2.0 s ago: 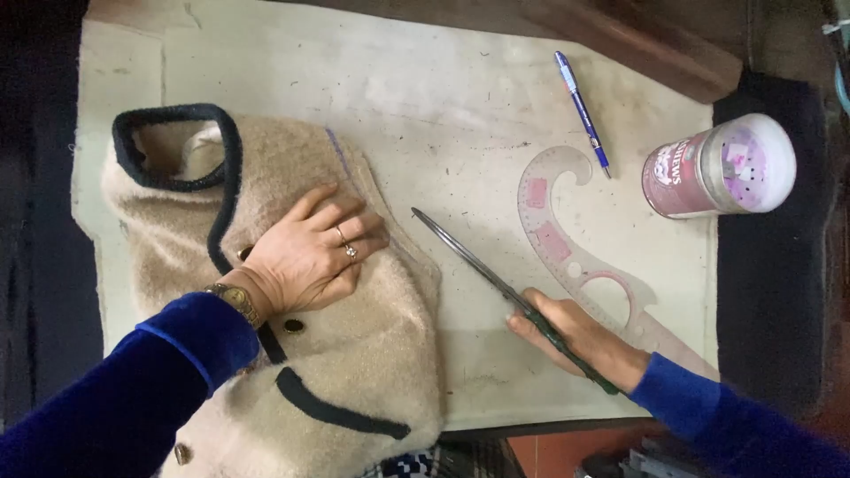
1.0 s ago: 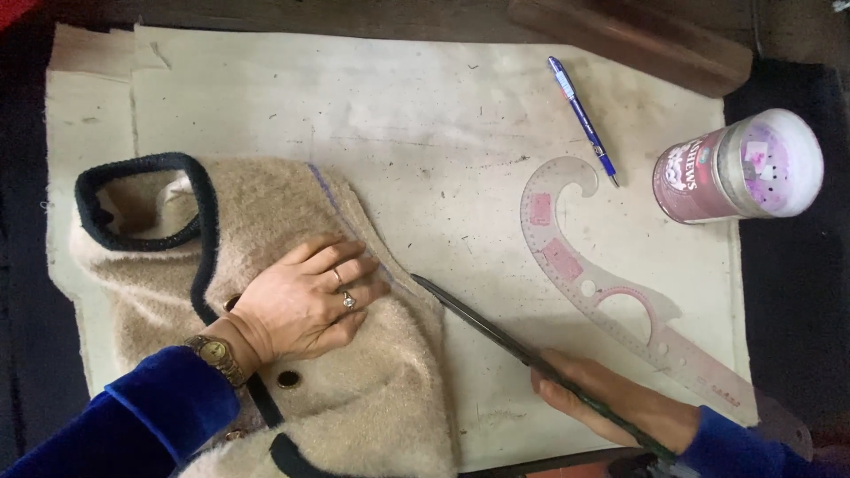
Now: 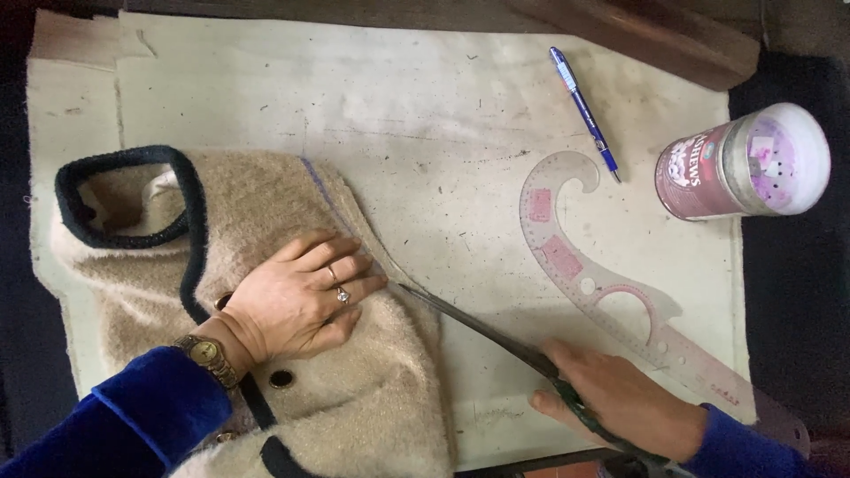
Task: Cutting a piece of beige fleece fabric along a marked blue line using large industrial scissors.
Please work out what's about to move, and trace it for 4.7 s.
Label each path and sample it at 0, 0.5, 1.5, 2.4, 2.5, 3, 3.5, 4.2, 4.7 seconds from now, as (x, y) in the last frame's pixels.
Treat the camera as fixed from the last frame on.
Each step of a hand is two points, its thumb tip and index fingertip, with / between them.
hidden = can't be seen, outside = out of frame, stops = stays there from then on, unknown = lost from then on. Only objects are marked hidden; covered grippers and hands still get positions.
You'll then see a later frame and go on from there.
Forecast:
large green-handled scissors: (538, 362) (520, 355) (507, 362) (495, 370) (490, 369) (486, 373) (478, 364) stops
beige fleece jacket with dark trim: (266, 319) (264, 329) (261, 335) (260, 336) (259, 336) (259, 331) (260, 329) (261, 329) (262, 315)
left hand: (361, 310)/(385, 278) (359, 311)/(384, 278) (358, 313)/(382, 280) (353, 312)/(375, 279) (354, 311)/(373, 280) (351, 312)/(372, 280) (351, 310)/(370, 282) (353, 312)/(372, 281) (358, 313)/(362, 246)
right hand: (532, 401)/(543, 371) (526, 382)/(500, 352) (501, 376)/(528, 397) (484, 382)/(498, 405) (476, 379)/(493, 400) (462, 377)/(475, 407) (462, 376)/(457, 387) (461, 375)/(473, 390) (456, 374)/(484, 376)

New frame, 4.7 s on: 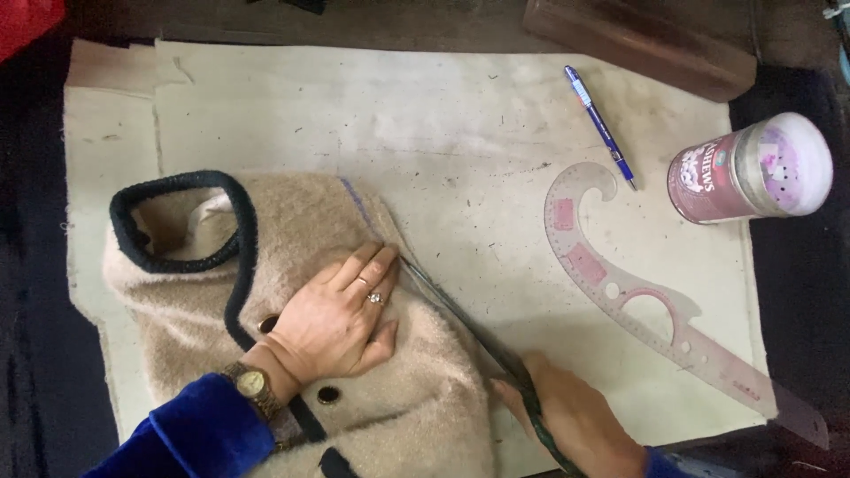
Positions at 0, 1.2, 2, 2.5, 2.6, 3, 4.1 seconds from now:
left hand: (397, 326)/(398, 259) (397, 322)/(393, 271) (398, 321)/(393, 275) (408, 325)/(394, 273) (414, 331)/(393, 267) (396, 324)/(384, 275) (395, 319)/(385, 245)
right hand: (492, 382)/(516, 383) (502, 375)/(499, 390) (488, 371)/(475, 363) (486, 372)/(517, 402) (482, 369)/(504, 397) (492, 369)/(522, 376) (492, 372)/(527, 380)

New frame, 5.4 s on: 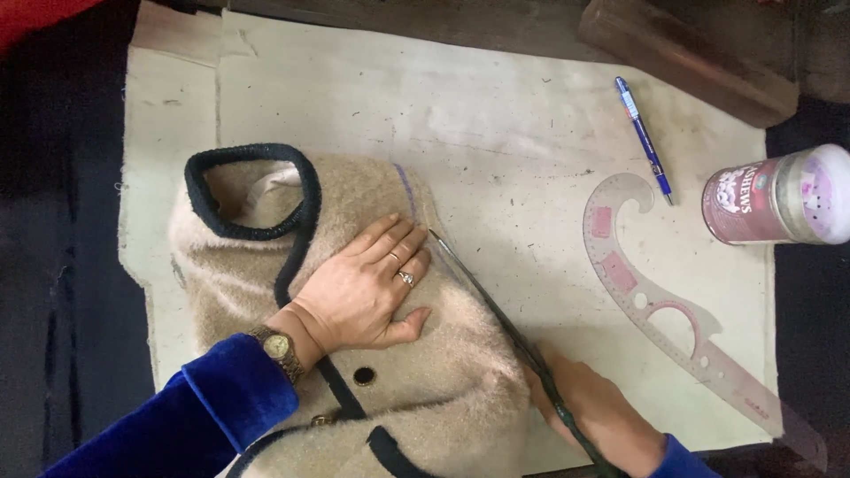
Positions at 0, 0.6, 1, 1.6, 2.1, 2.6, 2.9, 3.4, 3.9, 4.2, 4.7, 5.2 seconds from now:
large green-handled scissors: (527, 353) (527, 352) (527, 355) (524, 353) (523, 356) (521, 360) (516, 355) (512, 354) (510, 354) (508, 357) (546, 242) (522, 170)
left hand: (431, 314)/(427, 251) (430, 314)/(427, 253) (430, 314)/(427, 253) (431, 314)/(433, 247) (432, 313)/(458, 247) (432, 310)/(459, 244) (428, 310)/(446, 236) (427, 312)/(449, 237) (424, 308)/(444, 243) (425, 308)/(445, 242) (428, 307)/(415, 265) (428, 304)/(413, 267)
right hand: (523, 373)/(530, 383) (519, 363)/(511, 378) (518, 365)/(525, 394) (527, 379)/(518, 369) (518, 375)/(503, 352) (515, 375)/(497, 393) (495, 365)/(480, 362) (498, 366)/(481, 374) (456, 445)/(452, 446) (465, 388)/(466, 392) (528, 276)/(562, 254) (534, 205)/(544, 169)

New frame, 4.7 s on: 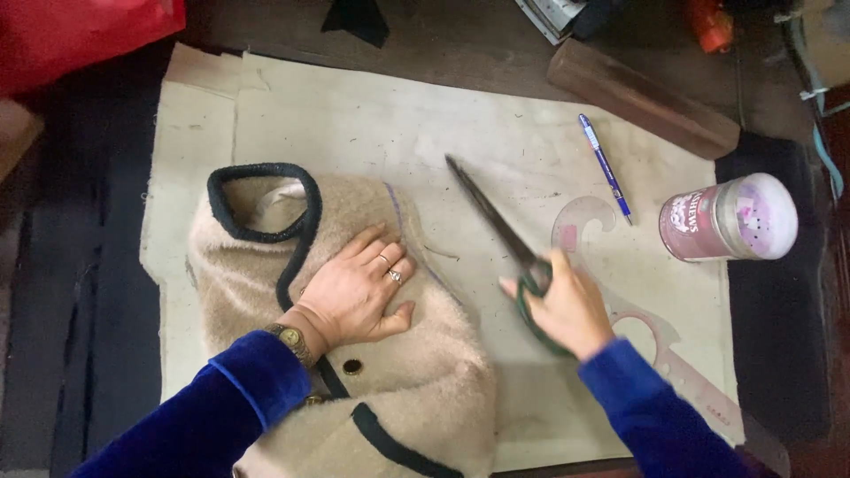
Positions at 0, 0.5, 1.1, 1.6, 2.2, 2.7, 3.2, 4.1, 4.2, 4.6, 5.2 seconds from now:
large green-handled scissors: (521, 255) (499, 191) (496, 189) (511, 215) (542, 362) (530, 347) (533, 354) (542, 355) (545, 355) (543, 364) (545, 367)
beige fleece jacket with dark trim: (343, 325) (342, 328) (339, 323) (337, 324) (338, 322) (339, 323) (334, 320) (330, 316) stops
left hand: (414, 308)/(403, 271) (414, 305)/(401, 273) (413, 303)/(401, 274) (412, 304)/(405, 273) (413, 306)/(421, 282) (414, 305)/(445, 276) (410, 311)/(428, 288) (409, 313)/(433, 293) (411, 312)/(433, 291) (413, 322)/(451, 291) (413, 326)/(440, 304)
right hand: (505, 284)/(535, 266) (509, 221)/(518, 191) (527, 251)/(523, 200) (527, 258)/(522, 215) (562, 392)/(541, 360) (532, 360)/(515, 371) (537, 369)/(533, 384) (547, 379)/(546, 388) (553, 382)/(550, 390) (550, 388)/(536, 384) (550, 390)/(532, 383)

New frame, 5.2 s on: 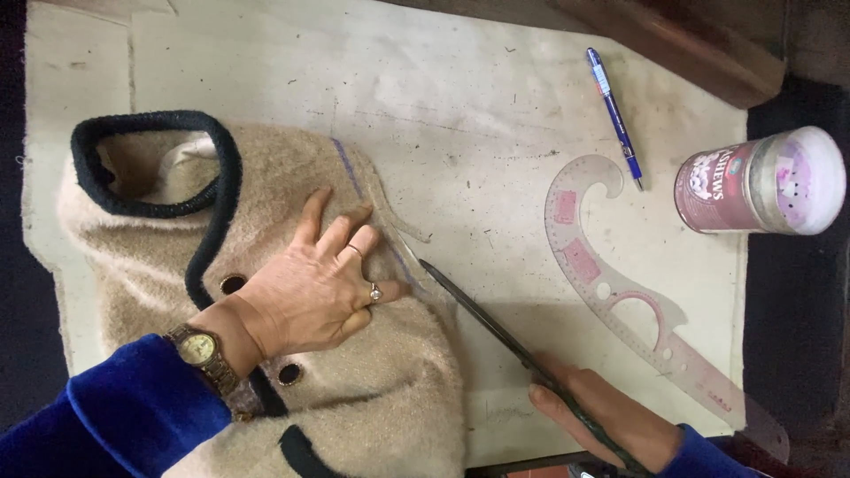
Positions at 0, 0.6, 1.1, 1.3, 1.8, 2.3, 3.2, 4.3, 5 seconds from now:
large green-handled scissors: (529, 361) (540, 367) (534, 348) (545, 357) (523, 355) (511, 349) (505, 352) (495, 360) (486, 363)
left hand: (374, 316)/(408, 289) (373, 315)/(409, 289) (374, 314)/(411, 290) (375, 314)/(410, 292) (376, 311)/(408, 291) (377, 314)/(426, 288) (377, 311)/(420, 288) (373, 305)/(413, 285) (371, 309)/(410, 283)
right hand: (533, 391)/(513, 377) (561, 413)/(535, 358) (549, 371)/(538, 396) (568, 392)/(554, 367) (534, 390)/(524, 354) (507, 370)/(487, 351) (487, 380)/(518, 368) (473, 381)/(505, 369) (474, 372)/(458, 368)

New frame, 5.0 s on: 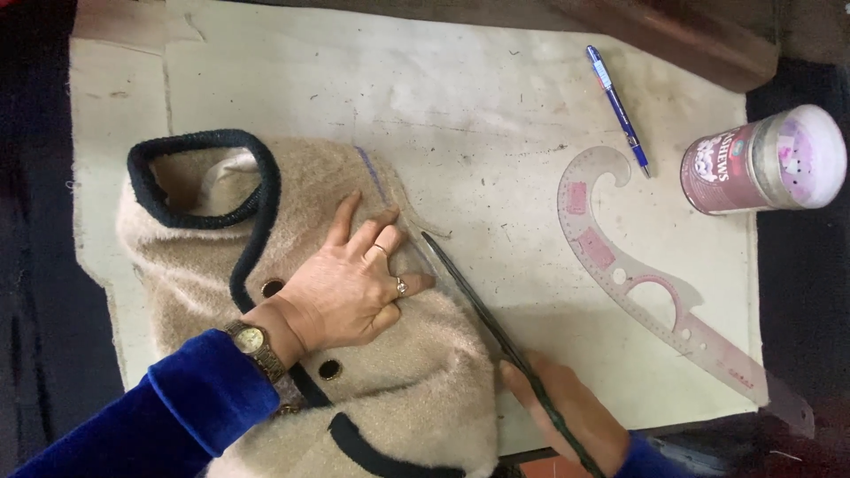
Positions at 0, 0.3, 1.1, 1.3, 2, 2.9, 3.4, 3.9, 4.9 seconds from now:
large green-handled scissors: (511, 352) (524, 351) (525, 345) (517, 341) (508, 343) (504, 343) (499, 339) (494, 332) (520, 233)
beige fleece jacket with dark trim: (308, 312) (311, 312) (310, 310) (310, 310) (311, 309) (313, 309) (311, 309) (315, 313) (317, 328)
left hand: (399, 305)/(435, 279) (397, 306)/(412, 256) (387, 301)/(411, 258) (388, 303)/(408, 256) (385, 298)/(401, 257) (386, 299)/(397, 257) (384, 297)/(395, 259) (402, 245)/(378, 228) (364, 200)/(366, 202)
right hand: (502, 360)/(484, 359) (519, 370)/(497, 364) (521, 364)/(544, 398) (524, 380)/(513, 353) (487, 354)/(486, 346) (498, 361)/(500, 355) (499, 366)/(493, 353) (485, 339)/(489, 338) (531, 283)/(550, 243)

